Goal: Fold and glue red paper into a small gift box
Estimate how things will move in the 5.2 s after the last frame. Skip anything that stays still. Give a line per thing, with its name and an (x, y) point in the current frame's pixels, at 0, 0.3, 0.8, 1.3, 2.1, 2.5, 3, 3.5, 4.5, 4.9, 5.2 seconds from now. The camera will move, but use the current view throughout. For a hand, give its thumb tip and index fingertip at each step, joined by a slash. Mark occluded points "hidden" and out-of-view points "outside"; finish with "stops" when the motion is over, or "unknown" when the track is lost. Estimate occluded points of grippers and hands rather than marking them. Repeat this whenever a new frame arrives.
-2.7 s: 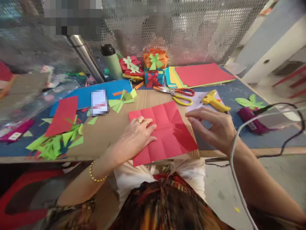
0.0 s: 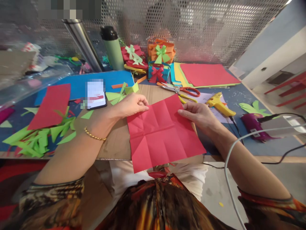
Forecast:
creased red paper sheet: (163, 132) (166, 132) (166, 135) (164, 134) (162, 137) (161, 138) (157, 137) (156, 137) (153, 137) stops
left hand: (148, 109)/(146, 109) (151, 109)/(152, 108) (162, 131)/(168, 130) (151, 109)/(151, 112) (152, 113)/(158, 116) (151, 112)/(156, 116) (147, 107)/(155, 106) (135, 94)/(140, 96) (135, 115)/(138, 98) (136, 127)/(123, 106) unknown

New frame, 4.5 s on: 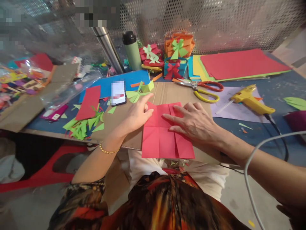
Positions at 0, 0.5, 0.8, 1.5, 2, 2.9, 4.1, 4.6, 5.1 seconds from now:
creased red paper sheet: (166, 132) (166, 132) (165, 132) (169, 132) (173, 134) (174, 135) (175, 135) (175, 135) (175, 132)
left hand: (150, 111)/(154, 95) (151, 121)/(139, 103) unknown
right hand: (168, 130)/(163, 116) (167, 131)/(164, 112) (167, 131)/(166, 111) (169, 131)/(162, 120) (169, 131)/(167, 122) (173, 131)/(171, 122) (174, 130)/(171, 120) (172, 131)/(171, 119) (173, 126)/(173, 116)

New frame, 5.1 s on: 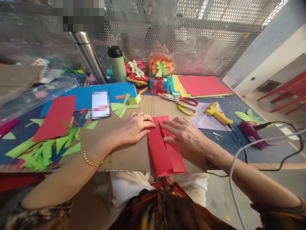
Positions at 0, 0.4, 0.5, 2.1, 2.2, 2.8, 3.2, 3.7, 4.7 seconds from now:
creased red paper sheet: (164, 146) (162, 144) (161, 144) (168, 144) (168, 144) (167, 147) (165, 149) (165, 150) (159, 152)
yellow hot glue gun: (217, 112) (217, 112) (217, 112) (217, 100) (218, 95) (182, 111) (179, 112) (179, 113) (173, 114)
left hand: (150, 130)/(155, 129) (150, 129)/(154, 129) (149, 128)/(153, 128) (151, 130)/(156, 129) (151, 130)/(155, 130) (149, 130)/(152, 129) (148, 130)/(151, 127) (148, 130)/(151, 126) (147, 129)/(149, 124)
right hand: (163, 140)/(161, 129) (208, 120)/(209, 126) (214, 123)/(219, 134) (213, 109)/(218, 112) (210, 108)/(216, 111) (180, 121)/(183, 124) (177, 120)/(178, 124) (177, 122)/(181, 125) (173, 121)/(177, 123)

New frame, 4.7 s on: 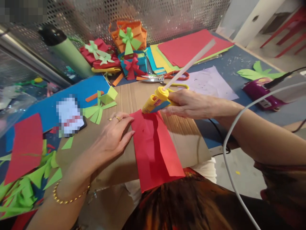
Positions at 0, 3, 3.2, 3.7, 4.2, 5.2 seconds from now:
yellow hot glue gun: (158, 100) (168, 89) (167, 86) (165, 89) (164, 92) (163, 93)
left hand: (132, 128)/(135, 120) (135, 128)/(142, 121) (135, 129)/(143, 122) (133, 129)/(143, 122) (134, 129)/(143, 121) (133, 128)/(145, 123)
right hand: (161, 110)/(166, 110) (167, 102)/(175, 107) (162, 98)/(170, 105) (158, 98)/(164, 102) (156, 100)/(163, 104) (155, 101)/(162, 106)

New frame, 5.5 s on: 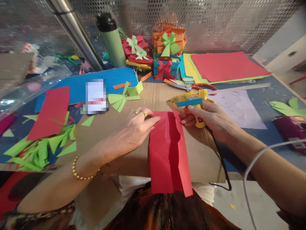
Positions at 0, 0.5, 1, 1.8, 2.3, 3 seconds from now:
yellow hot glue gun: (191, 100) (191, 101) (190, 101) (190, 102) (190, 102) (199, 95)
left hand: (151, 124)/(160, 120) (153, 126)/(160, 124) (152, 125)/(160, 126) (160, 129)/(160, 115) (167, 142)/(165, 123) (171, 151)/(167, 133)
right hand: (182, 106)/(185, 113) (181, 107)/(185, 113) (180, 106)/(184, 114) (181, 109)/(185, 114) (180, 108)/(183, 115) (190, 105)/(193, 116)

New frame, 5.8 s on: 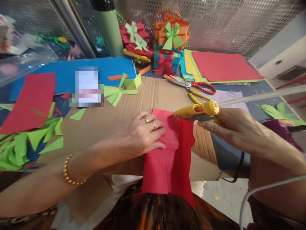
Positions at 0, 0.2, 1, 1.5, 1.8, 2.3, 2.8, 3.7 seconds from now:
yellow hot glue gun: (198, 112) (199, 114) (192, 101) (190, 101) (190, 102) (190, 100) (187, 97) (201, 89)
left hand: (165, 143)/(164, 132) (166, 144)/(165, 131) (166, 144)/(163, 133) (166, 139)/(166, 130) (168, 139)/(168, 125) (172, 152)/(169, 130) (169, 153)/(170, 129) (161, 127)/(167, 124)
right hand: (200, 122)/(207, 127) (199, 122)/(207, 129) (186, 108)/(183, 115) (182, 109)/(182, 116) (181, 109)/(178, 114) (180, 107)/(180, 112) (179, 105)/(178, 110) (191, 95)/(188, 102)

